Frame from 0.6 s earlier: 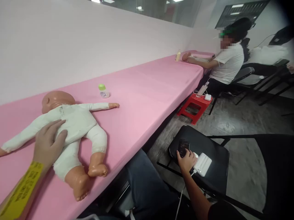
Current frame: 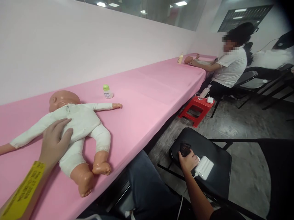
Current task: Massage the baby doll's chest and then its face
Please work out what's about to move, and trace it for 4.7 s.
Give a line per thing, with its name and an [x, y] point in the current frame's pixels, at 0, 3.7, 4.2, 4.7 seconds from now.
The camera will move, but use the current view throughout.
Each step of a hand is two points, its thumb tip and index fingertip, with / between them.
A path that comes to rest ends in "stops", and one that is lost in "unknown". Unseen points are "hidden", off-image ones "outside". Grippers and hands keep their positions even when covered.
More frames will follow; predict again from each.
baby doll in white outfit: [77, 125] [78, 132] [76, 132] [79, 133]
right hand: [181, 151]/[190, 149] [89, 115]/[85, 116] [86, 118]/[83, 119] [80, 126]/[75, 120]

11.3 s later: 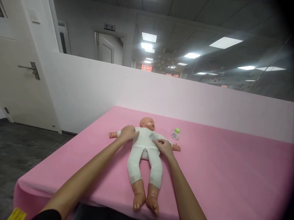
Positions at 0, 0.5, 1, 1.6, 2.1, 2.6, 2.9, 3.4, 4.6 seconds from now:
left hand: [139, 133]/[134, 137] [150, 133]/[150, 123] [146, 129]/[145, 122] [145, 122]/[144, 119] [146, 123]/[146, 119] [144, 122]/[147, 119] [144, 122]/[147, 120] [145, 122]/[147, 120] [146, 123]/[148, 120]
right hand: [153, 141]/[157, 144] [155, 137]/[154, 137] unknown

